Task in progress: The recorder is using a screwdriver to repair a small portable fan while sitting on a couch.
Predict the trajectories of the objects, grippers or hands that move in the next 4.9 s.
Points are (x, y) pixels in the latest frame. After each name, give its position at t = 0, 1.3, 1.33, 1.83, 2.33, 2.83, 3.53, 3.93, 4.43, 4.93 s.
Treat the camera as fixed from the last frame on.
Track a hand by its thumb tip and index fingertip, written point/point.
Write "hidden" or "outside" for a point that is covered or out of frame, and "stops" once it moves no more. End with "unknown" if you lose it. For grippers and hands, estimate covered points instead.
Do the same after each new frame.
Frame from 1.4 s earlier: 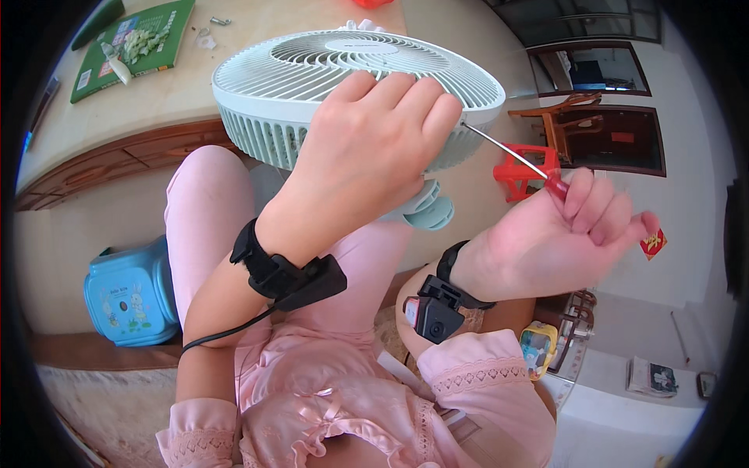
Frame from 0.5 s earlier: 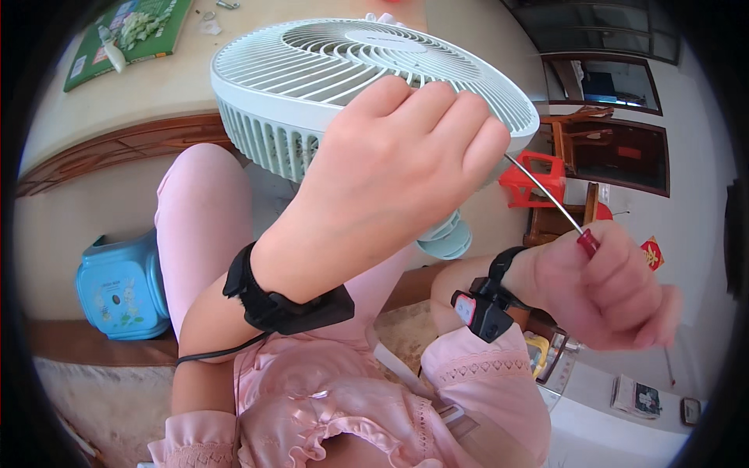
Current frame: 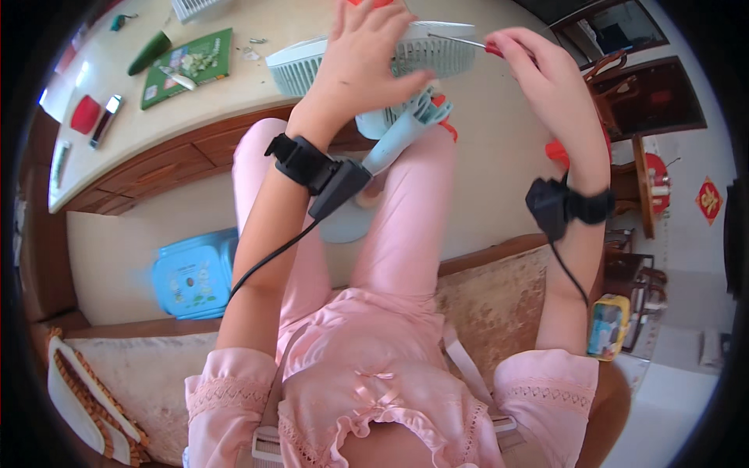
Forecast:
pale green electric fan: (372, 61) (378, 57) (378, 57) (375, 58) (377, 56) (377, 56) (378, 57) (374, 64) (386, 47) (384, 46)
red-handled screwdriver: (489, 48) (448, 108) (447, 110) (451, 100) (454, 94) (450, 84) (459, 74) (464, 98) (452, 86) (454, 90)
left hand: (412, 65)/(407, 12) (335, 65)/(350, 84) (333, 63)/(350, 83) (336, 57)/(348, 88) (342, 58)/(349, 90) (338, 58)/(348, 86) (342, 55)/(351, 89) (327, 61)/(336, 95) (373, 47)/(377, 76) (378, 52)/(380, 79)
right hand: (500, 40)/(492, 32) (463, 112)/(437, 112) (464, 114)/(437, 112) (462, 99)/(432, 101) (463, 101)/(456, 94) (460, 89)/(438, 80) (474, 86)/(463, 70) (467, 90)/(437, 91) (457, 92)/(446, 81) (457, 84)/(444, 97)

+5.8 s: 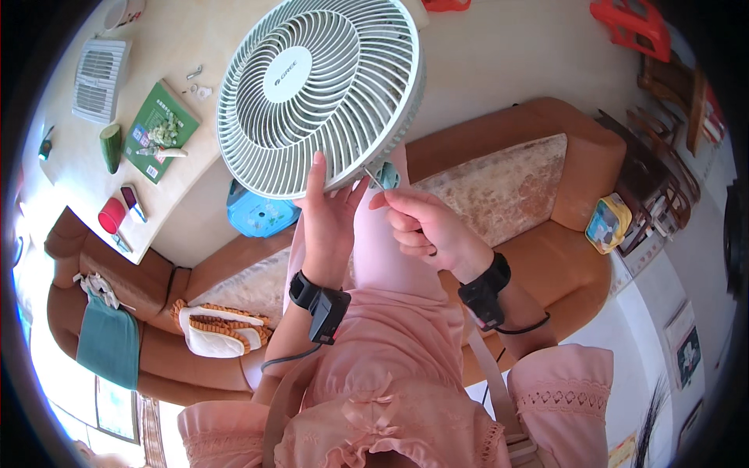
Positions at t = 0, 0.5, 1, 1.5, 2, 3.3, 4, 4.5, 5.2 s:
pale green electric fan: (321, 95) (321, 92) (317, 94) (314, 96) (311, 97) (318, 108) (309, 107) (314, 101) (313, 101)
red-handled screwdriver: (389, 195) (392, 187) (404, 211) (394, 183) (399, 177) (404, 214) (410, 204) (413, 197) (411, 194)
left hand: (314, 157)/(338, 150) (322, 154)/(332, 146) (311, 157)/(335, 149) (328, 155)/(331, 146) (329, 153)/(321, 147) (316, 213)/(269, 197) (356, 175)/(335, 116) (357, 172)/(344, 112) (360, 171)/(346, 111)
right hand: (392, 194)/(373, 206) (392, 197)/(391, 186) (387, 185)/(360, 209) (388, 188)/(395, 198) (411, 196)/(412, 186) (412, 212)/(395, 226) (420, 196)/(417, 225) (412, 210)/(425, 210) (421, 189)/(399, 202)

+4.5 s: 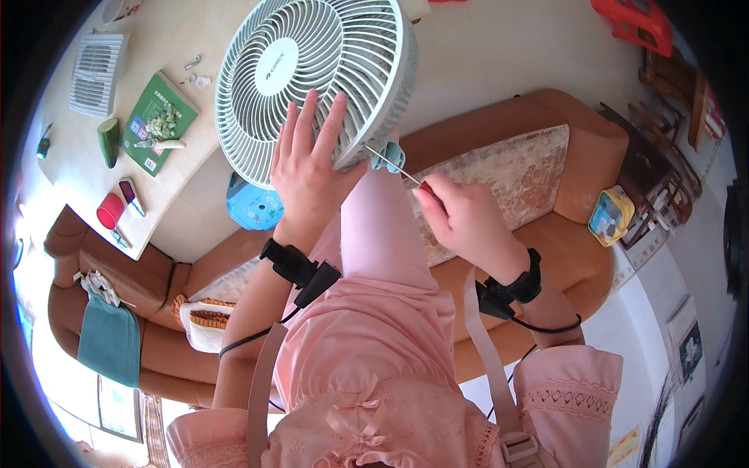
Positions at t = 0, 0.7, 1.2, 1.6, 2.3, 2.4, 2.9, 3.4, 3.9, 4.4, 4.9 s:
pale green electric fan: (316, 85) (316, 85) (316, 82) (315, 82) (319, 84) (319, 83) (319, 83) (318, 85) (314, 83) (309, 83) (298, 85)
red-handled screwdriver: (419, 184) (417, 181) (416, 175) (413, 171) (409, 169) (412, 167) (409, 169) (401, 165) (402, 165) (408, 157) (404, 162)
right hand: (418, 196)/(431, 196) (427, 175)/(405, 189) (419, 181)/(418, 187) (418, 183)/(417, 168) (409, 170)/(397, 196) (412, 169)/(404, 190) (409, 174)/(401, 153) (397, 169)/(386, 179) (410, 170)/(397, 166) (406, 166)/(408, 174) (412, 166)/(413, 159)

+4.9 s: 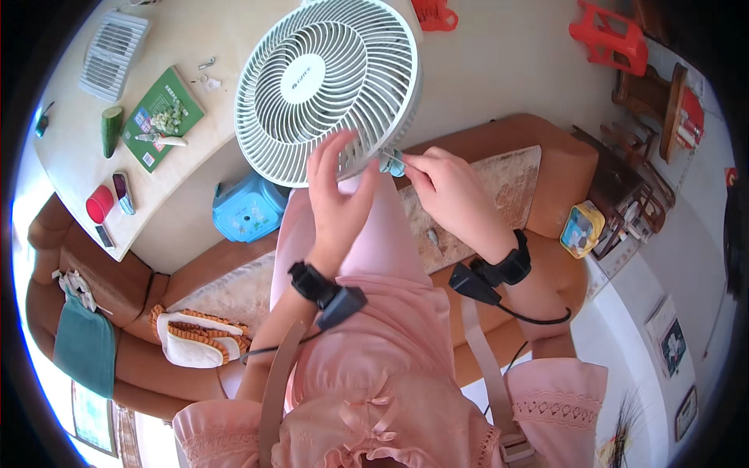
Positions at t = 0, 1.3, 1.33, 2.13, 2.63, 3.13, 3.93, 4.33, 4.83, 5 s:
red-handled screwdriver: (410, 167) (430, 194) (430, 196) (419, 193) (411, 200) (410, 186) (415, 179) (415, 169) (414, 188) (409, 178)
left hand: (373, 164)/(357, 131) (373, 157)/(385, 151) (373, 158)/(383, 152) (372, 158)/(383, 153) (374, 158)/(385, 154) (373, 154)/(384, 151) (361, 164)/(370, 115) stops
right hand: (418, 170)/(418, 165) (437, 196)/(417, 199) (436, 197)/(415, 199) (423, 192)/(406, 190) (416, 196)/(393, 191) (413, 191)/(405, 181) (416, 184)/(398, 183) (425, 188)/(418, 166) (417, 182)/(394, 176) (415, 179)/(394, 174)

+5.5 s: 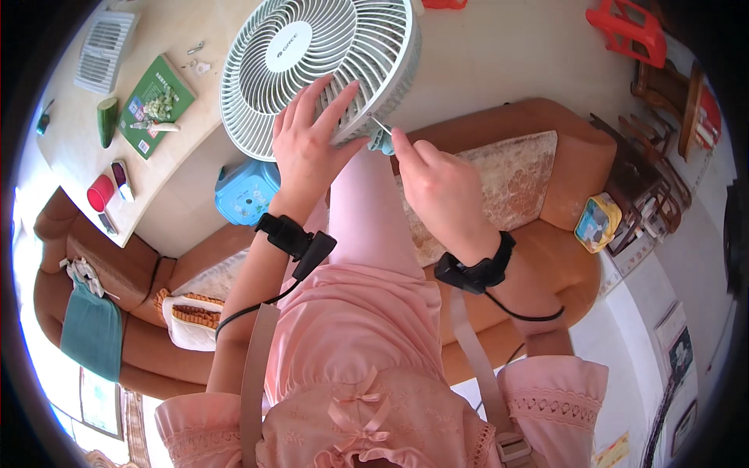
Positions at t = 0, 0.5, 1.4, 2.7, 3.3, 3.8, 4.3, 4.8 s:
red-handled screwdriver: (396, 139) (411, 171) (396, 155) (449, 175) (403, 176) stops
left hand: (359, 139)/(356, 86) (358, 141)/(356, 90) (341, 139)/(322, 124) (360, 132)/(366, 132) (348, 135)/(362, 133) (337, 149)/(329, 102) (355, 148)/(352, 97) (356, 148)/(352, 98)
right hand: (410, 159)/(401, 136) (405, 149)/(385, 166) (404, 153)/(394, 143) (452, 168)/(438, 177) (405, 181)/(382, 177) stops

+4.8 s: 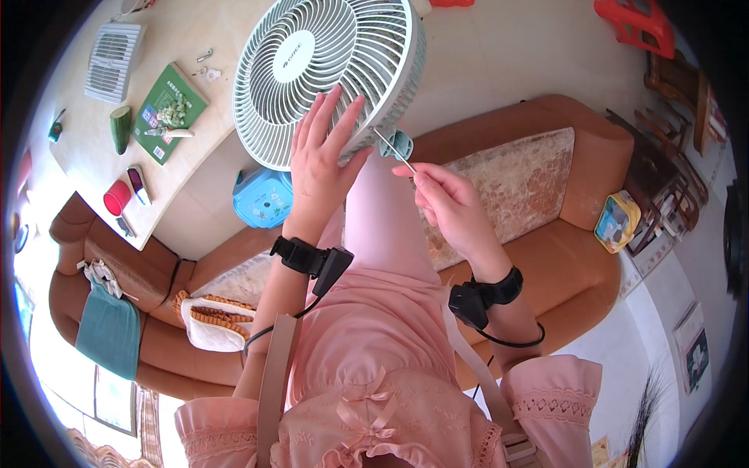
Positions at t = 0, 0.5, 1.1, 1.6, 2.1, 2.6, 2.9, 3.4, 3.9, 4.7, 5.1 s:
red-handled screwdriver: (415, 173) (412, 172) (408, 157) (412, 146) (400, 157) (411, 144) (411, 171) (409, 144) (408, 154) (425, 174) (407, 185)
left hand: (367, 149)/(360, 99) (372, 146)/(355, 84) (376, 139)/(372, 74) (375, 137)/(369, 75) (373, 139)/(373, 74) (377, 134)/(373, 72) (371, 142)/(371, 79) (378, 137)/(373, 74) (379, 180)/(355, 142) (391, 131)/(404, 137) (388, 144)/(395, 147)
right hand: (417, 176)/(397, 176) (418, 172)/(395, 169) (413, 162)/(388, 168) (424, 162)/(419, 140) (404, 157)/(380, 174) (410, 157)/(411, 141) (408, 151)/(382, 170) (411, 159)/(415, 154) (406, 157)/(401, 148) (447, 175)/(415, 190) (422, 190)/(419, 204)

